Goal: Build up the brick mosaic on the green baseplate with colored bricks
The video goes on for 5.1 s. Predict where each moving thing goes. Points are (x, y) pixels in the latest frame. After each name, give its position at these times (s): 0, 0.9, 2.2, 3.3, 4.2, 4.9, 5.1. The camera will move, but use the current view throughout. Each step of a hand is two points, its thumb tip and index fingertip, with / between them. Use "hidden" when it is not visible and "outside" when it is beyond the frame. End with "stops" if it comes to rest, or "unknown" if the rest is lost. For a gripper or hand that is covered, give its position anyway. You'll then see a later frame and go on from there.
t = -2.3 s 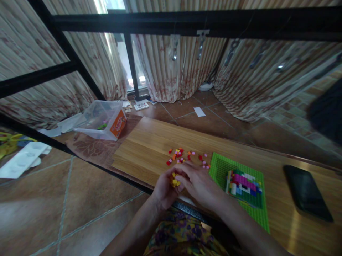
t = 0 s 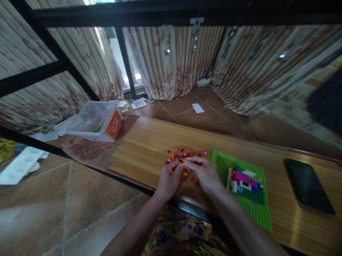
left hand: (185, 164)/(189, 169) (176, 162)/(175, 173) (169, 165)/(172, 168) (172, 164)/(176, 172) (178, 162)/(179, 170) (184, 161)/(184, 167) (182, 160)/(183, 165)
right hand: (184, 162)/(185, 160) (191, 160)/(187, 160) (185, 161)/(181, 161) (180, 163)/(177, 163) (180, 167)/(180, 167) (186, 164)/(186, 161) (195, 159)/(194, 157)

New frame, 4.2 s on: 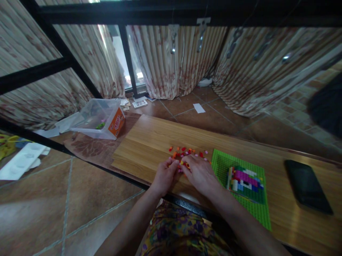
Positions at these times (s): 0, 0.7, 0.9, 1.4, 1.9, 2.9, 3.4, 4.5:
left hand: (181, 160)/(181, 168) (186, 159)/(186, 165) (184, 158)/(184, 163) (182, 159)/(184, 165) (185, 164)/(187, 170) (181, 157)/(184, 161) (184, 164)/(185, 168) (179, 161)/(181, 166)
right hand: (183, 165)/(182, 165) (189, 161)/(188, 159) (197, 158)/(196, 156) (192, 168)/(191, 166) (190, 167)/(189, 169) (194, 161)/(190, 160) (189, 164)/(187, 163) (193, 172)/(191, 175)

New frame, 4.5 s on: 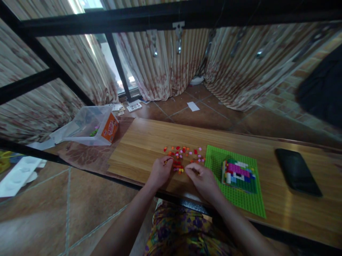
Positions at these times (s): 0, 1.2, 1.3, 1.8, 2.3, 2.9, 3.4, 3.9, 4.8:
left hand: (173, 160)/(175, 166) (180, 169)/(181, 174) (183, 171)/(183, 178) (177, 161)/(177, 168) (172, 155)/(173, 160) (174, 172)/(177, 173) (179, 176)/(185, 175) (183, 164)/(186, 161) (179, 167)/(182, 165)
right hand: (187, 170)/(185, 173) (184, 175)/(183, 177) (184, 177)/(182, 180) (197, 176)/(195, 176) (188, 175)/(185, 181) (182, 174)/(180, 173) (182, 177)/(181, 179) (200, 169)/(198, 171) (195, 168)/(179, 166)

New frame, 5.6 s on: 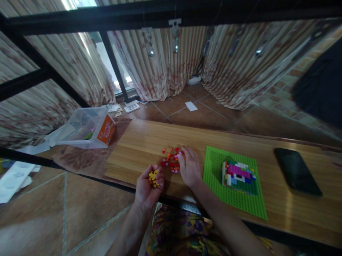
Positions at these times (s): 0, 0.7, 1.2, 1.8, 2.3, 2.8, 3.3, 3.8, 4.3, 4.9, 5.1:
handful of yellow bricks: (153, 178) (147, 183) (165, 195) (212, 220) (218, 232) (227, 240) (221, 235) (221, 235) (221, 236) (221, 235) (220, 233)
small yellow brick: hidden hidden hidden hidden hidden (283, 197) (262, 177) (257, 172) (258, 172) (257, 169) (253, 168)
left hand: (153, 168)/(155, 168) (147, 170)/(150, 172) (164, 182)/(167, 180) (211, 201)/(222, 197) (219, 211)/(229, 210) (232, 223)/(239, 227) (226, 219)/(234, 227) stops
right hand: (180, 155)/(181, 149) (180, 163)/(184, 151) (188, 157)/(186, 149) (230, 224)/(220, 207) (234, 230)/(226, 227) (289, 203)/(279, 198) (267, 180)/(262, 177) (261, 178)/(253, 176) (258, 178)/(252, 176) (263, 172)/(259, 170) (255, 170)/(253, 168)

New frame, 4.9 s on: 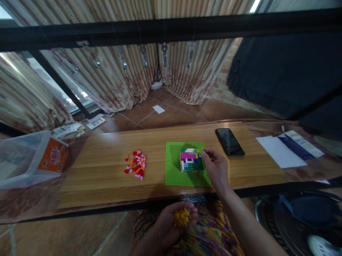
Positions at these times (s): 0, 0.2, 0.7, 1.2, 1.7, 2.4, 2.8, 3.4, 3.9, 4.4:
handful of yellow bricks: (181, 217) (180, 215) (178, 208) (176, 208) (177, 209) (179, 213) stops
small yellow brick: hidden hidden hidden hidden hidden (204, 158) (198, 156) stops
left hand: (187, 204)/(192, 206) (185, 202)/(191, 205) (178, 194)/(185, 190) (174, 192)/(183, 188) (175, 194)/(185, 190) (180, 199)/(187, 197) stops
right hand: (202, 153)/(202, 151) (197, 152)/(199, 151) (199, 154)/(202, 150) (187, 216)/(181, 208) (185, 215)/(181, 211) (209, 160)/(207, 158) (203, 158)/(201, 158) (201, 159)/(202, 158) (199, 161)/(198, 157) (200, 159)/(198, 157)

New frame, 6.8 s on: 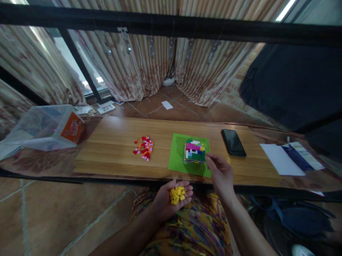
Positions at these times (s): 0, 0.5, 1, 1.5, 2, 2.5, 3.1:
right hand: (207, 159)/(205, 156) (174, 194)/(169, 188) (176, 194)/(172, 194) (209, 164)/(210, 162) (209, 150)/(207, 149) (206, 150)/(204, 149) (206, 148)/(208, 146)

